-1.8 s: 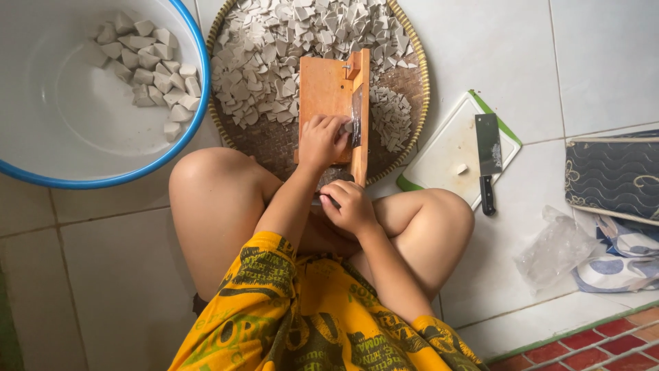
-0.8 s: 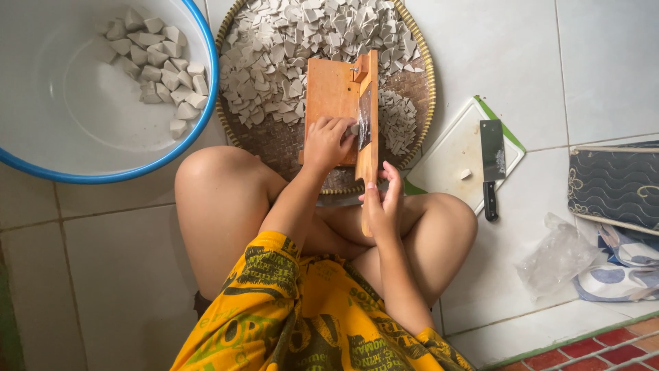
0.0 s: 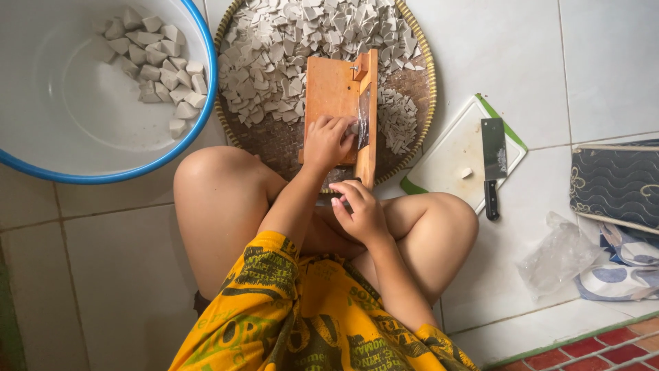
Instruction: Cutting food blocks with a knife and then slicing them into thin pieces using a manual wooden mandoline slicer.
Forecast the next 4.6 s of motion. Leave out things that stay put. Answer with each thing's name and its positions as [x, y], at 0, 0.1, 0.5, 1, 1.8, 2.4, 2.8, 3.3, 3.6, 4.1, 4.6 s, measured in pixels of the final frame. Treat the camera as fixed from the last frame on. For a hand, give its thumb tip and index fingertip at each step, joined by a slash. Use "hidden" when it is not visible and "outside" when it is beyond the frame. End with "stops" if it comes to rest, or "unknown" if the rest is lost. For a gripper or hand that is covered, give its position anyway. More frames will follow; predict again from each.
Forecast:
right hand: [333, 197]/[331, 188] [337, 195]/[333, 187] [335, 197]/[331, 194] [360, 193]/[386, 170] [359, 195]/[357, 177] [327, 203]/[323, 191] [328, 202]/[325, 197] [368, 190]/[392, 167] [387, 190]/[404, 171] [348, 205]/[345, 189] [336, 205]/[333, 191]

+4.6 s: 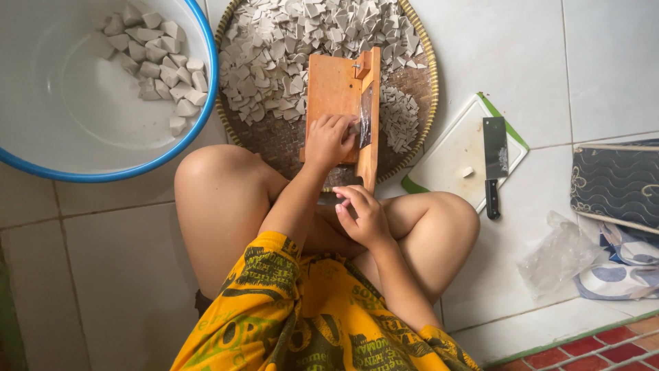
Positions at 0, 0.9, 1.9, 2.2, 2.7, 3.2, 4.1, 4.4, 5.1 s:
right hand: [338, 203]/[335, 189] [371, 187]/[386, 169] [341, 198]/[337, 182] [345, 196]/[342, 182] [345, 194]/[342, 188] [367, 186]/[390, 166] [353, 194]/[355, 175] [348, 192]/[344, 176] [359, 192]/[352, 188]

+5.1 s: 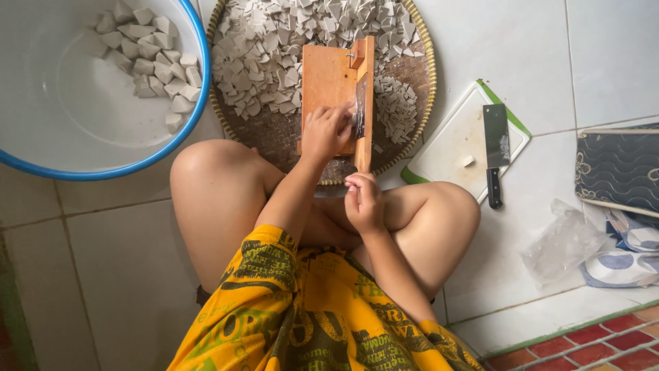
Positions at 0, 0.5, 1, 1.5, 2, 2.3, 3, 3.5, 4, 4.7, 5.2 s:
right hand: [356, 184]/[349, 180] [373, 177]/[387, 158] [372, 179]/[385, 156] [330, 194]/[322, 184] [329, 191]/[323, 184] [324, 198]/[323, 189] [374, 178]/[390, 160] [383, 181]/[394, 160] [339, 199]/[336, 178] [337, 198]/[336, 179] [348, 191]/[343, 181]

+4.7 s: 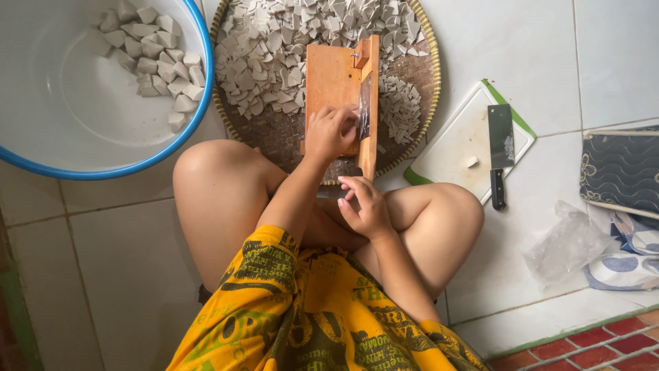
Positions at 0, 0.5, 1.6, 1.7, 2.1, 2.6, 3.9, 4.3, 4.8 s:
right hand: [340, 199]/[340, 180] [352, 192]/[347, 182] [379, 186]/[385, 167] [357, 196]/[356, 179] [332, 198]/[326, 186] [326, 202]/[325, 190] [372, 187]/[380, 166] [337, 200]/[331, 190] [332, 200]/[326, 190]

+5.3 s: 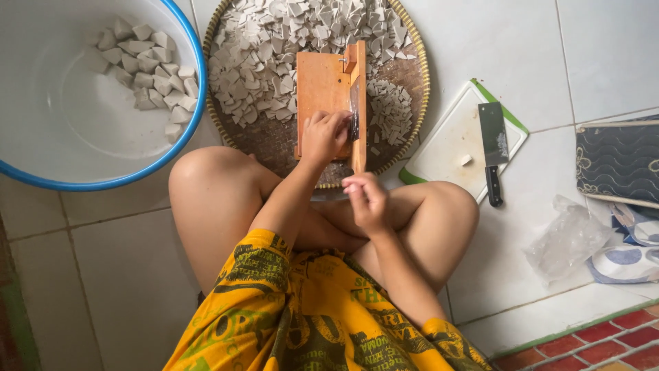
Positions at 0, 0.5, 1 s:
right hand: [355, 183]/[345, 182] [375, 118]/[368, 122] [375, 120]/[357, 124]

